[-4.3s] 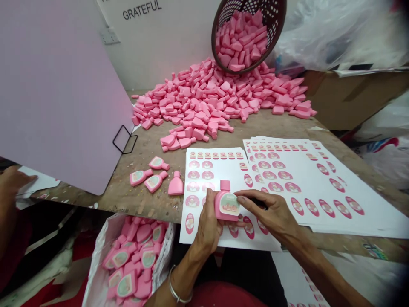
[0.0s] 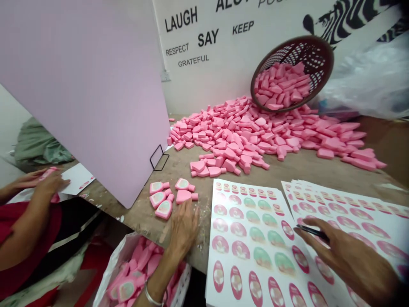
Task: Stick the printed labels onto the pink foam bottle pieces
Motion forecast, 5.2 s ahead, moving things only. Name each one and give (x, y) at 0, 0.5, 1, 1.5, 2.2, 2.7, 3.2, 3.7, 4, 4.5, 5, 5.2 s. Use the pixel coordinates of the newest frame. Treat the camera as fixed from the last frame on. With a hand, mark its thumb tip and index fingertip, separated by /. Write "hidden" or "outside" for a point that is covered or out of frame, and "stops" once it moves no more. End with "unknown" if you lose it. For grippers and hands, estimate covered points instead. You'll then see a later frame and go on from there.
pink foam bottle: hidden (209, 168) (212, 195) (234, 218) (241, 199) stops
small black craft knife: (313, 232) (303, 247) (302, 248) (288, 239) (265, 202) (265, 205) (265, 205) (265, 204) (266, 203) (266, 204) hidden hidden
left hand: (195, 206)/(194, 198) (212, 171)/(206, 165) (213, 188)/(214, 197) (239, 214)/(235, 212) (251, 193)/(246, 196) (251, 195)/(246, 199) (253, 196)/(246, 199) (252, 195)/(246, 199) (252, 196)/(246, 199) (252, 195)/(246, 199) (253, 196)/(247, 199) (248, 192)/(244, 196)
right hand: (293, 226)/(295, 221) (289, 244)/(287, 240) (287, 241)/(283, 237) (275, 231)/(277, 239) (260, 200)/(260, 203) (261, 202)/(262, 205) (260, 202)/(262, 206) (259, 201)/(261, 205) (260, 200)/(262, 203) (262, 203)/(263, 206) (253, 198)/(261, 203) (258, 190)/(267, 200)

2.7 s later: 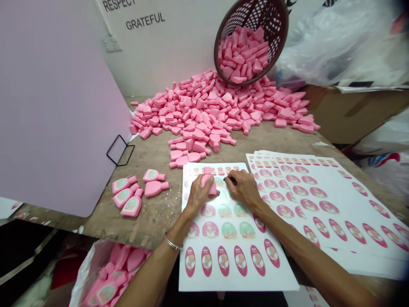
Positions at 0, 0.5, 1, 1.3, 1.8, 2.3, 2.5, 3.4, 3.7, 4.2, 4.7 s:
pink foam bottle: (208, 182) (209, 183) (209, 182) (209, 183) (209, 182) (209, 183) (209, 182) (210, 203) (210, 202) (208, 205) (162, 206)
small black craft knife: (231, 180) (231, 180) (231, 180) (232, 178) (232, 180) hidden hidden (237, 207) (237, 206) (243, 187) (210, 155)
green printed label: (219, 182) (219, 182) (219, 182) (219, 182) (219, 182) (218, 181) (219, 175) (211, 204) (210, 203) (208, 205) (164, 206)
left hand: (216, 175)/(213, 179) (217, 175)/(213, 179) (217, 175)/(213, 179) (217, 176)/(213, 179) (217, 175)/(213, 179) (217, 176)/(214, 179) (213, 173)/(212, 177) (190, 187)/(217, 195) (191, 186)/(218, 192) (222, 214)/(217, 200) (164, 197)/(168, 204)
right hand: (227, 178)/(228, 181) (227, 179)/(229, 181) (226, 178)/(228, 181) (227, 177)/(229, 179) (228, 180)/(229, 182) (220, 176)/(228, 180) (223, 169)/(232, 176) (221, 205)/(219, 202) (220, 205)/(219, 202) (217, 202)/(227, 182) (207, 159)/(205, 157)

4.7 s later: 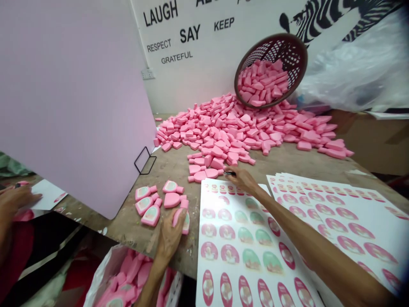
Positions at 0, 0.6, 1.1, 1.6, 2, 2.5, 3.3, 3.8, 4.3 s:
pink foam bottle: hidden (233, 233) (247, 204) (248, 205) (248, 204) (245, 202) (244, 214) stops
small black craft knife: (230, 173) (248, 216) (270, 201) (268, 203) (267, 201) (284, 199) (276, 219) (273, 218) (266, 208)
green printed label: (183, 219) (179, 212) stops
green printed label: (252, 203) hidden hidden hidden hidden (262, 196) (247, 215) stops
left hand: (185, 210)/(188, 217) (242, 226)/(240, 225) (260, 196)/(251, 200) (259, 197)/(253, 200) (257, 196)/(252, 199) (255, 194)/(250, 198) (230, 196)/(254, 207) (230, 196)/(252, 204) (257, 220)/(253, 212)
right hand: (227, 177)/(224, 175) (250, 219)/(239, 208) (266, 202)/(265, 203) (261, 202)/(265, 204) (262, 201)/(264, 201) (268, 195)/(273, 201) (255, 213)/(252, 210) (254, 212)/(250, 211) (265, 205)/(262, 196)

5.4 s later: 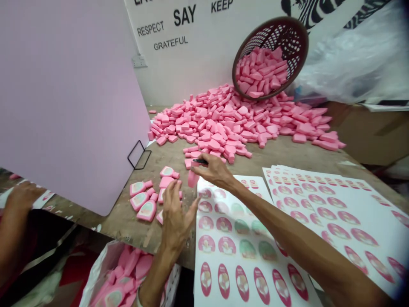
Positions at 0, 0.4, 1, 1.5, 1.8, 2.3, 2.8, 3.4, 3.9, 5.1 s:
pink foam bottle: (193, 177) (228, 208) (226, 209) (224, 208) (228, 212) (228, 211) (230, 216) (180, 207) (183, 207) (183, 207)
pink foam bottle: hidden hidden hidden hidden hidden hidden hidden hidden (237, 224) (252, 212)
small black craft knife: (201, 161) (266, 199) (256, 209) (271, 202) (262, 218) (260, 217) (244, 204) (224, 160) (277, 194) (269, 204)
green printed label: (183, 215) (166, 216) stops
green printed label: (237, 209) (237, 209) (243, 204) (247, 201) (232, 215) (230, 214) (232, 216) (181, 207) stops
left hand: (196, 198)/(187, 183) (240, 205)/(237, 210) (240, 207)/(232, 205) (231, 203)/(231, 204) (217, 200)/(236, 206) (219, 201)/(237, 207) (229, 216)/(230, 211) (179, 203)/(173, 196) (249, 220)/(245, 224) (260, 204)/(254, 206)
right hand: (193, 168)/(197, 168) (257, 195)/(256, 197) (249, 207)/(251, 209) (254, 199)/(257, 205) (244, 213)/(238, 208) (240, 212)/(237, 209) (227, 212)/(233, 191) (223, 162)/(223, 161) (266, 199)/(260, 195) (258, 203)/(268, 211)

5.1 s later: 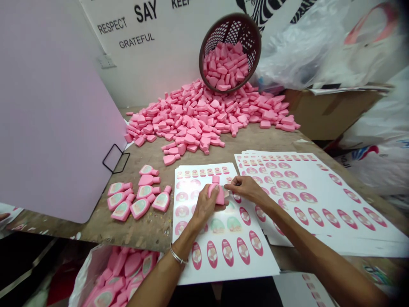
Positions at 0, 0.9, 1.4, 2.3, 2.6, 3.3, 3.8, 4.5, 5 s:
pink foam bottle: (216, 193) (205, 196) (205, 196) (192, 213) (157, 213) (143, 222) stops
pink foam bottle: hidden hidden hidden hidden hidden (190, 213) (203, 215) stops
small black craft knife: (234, 184) (230, 195) (230, 196) (214, 179) (180, 158) (210, 186) (226, 202) (226, 203) (229, 204)
green printed label: (226, 194) (207, 197) (207, 197) (192, 213) (174, 216) (142, 221) stops
left hand: (221, 184)/(220, 188) (194, 184)/(215, 190) (195, 184)/(214, 188) (198, 210)/(201, 204) (156, 212)/(158, 214) (198, 207)/(200, 213) (207, 206)/(209, 208) stops
right hand: (225, 185)/(234, 190) (215, 193)/(215, 194) (215, 194)/(215, 194) (200, 188)/(205, 176) (179, 160)/(178, 156) (207, 198)/(199, 187) (222, 202)/(224, 204) (221, 202)/(223, 204) (219, 203)/(227, 205)

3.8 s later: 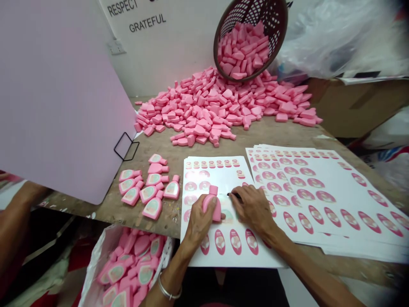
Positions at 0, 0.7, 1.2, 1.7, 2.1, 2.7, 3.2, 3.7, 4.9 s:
pink foam bottle: (212, 206) (211, 207) (209, 206) (205, 207) (204, 206) (203, 205) (177, 210) (153, 188) (161, 194)
pink foam bottle: hidden hidden hidden hidden hidden hidden hidden (210, 145) (230, 201)
small black craft knife: (235, 194) (236, 195) (239, 196) (233, 204) (229, 203) (228, 201) (221, 164) (223, 144) (255, 198)
green printed label: hidden hidden (223, 200) (211, 206) (207, 207) (205, 204) (179, 211) hidden (160, 194)
left hand: (217, 197)/(218, 199) (216, 197)/(217, 201) (215, 197)/(216, 200) (192, 192)/(212, 194) (191, 192)/(211, 193) (206, 200)/(211, 194) (184, 203)/(187, 205) (164, 184)/(159, 177) (237, 193)/(236, 195)
right hand: (232, 194)/(233, 196) (231, 194)/(232, 196) (229, 195)/(236, 197) (217, 201)/(215, 199) (214, 202)/(213, 199) (215, 199)/(216, 193) (210, 168)/(215, 160) (216, 144)/(221, 149) (248, 196)/(250, 199)

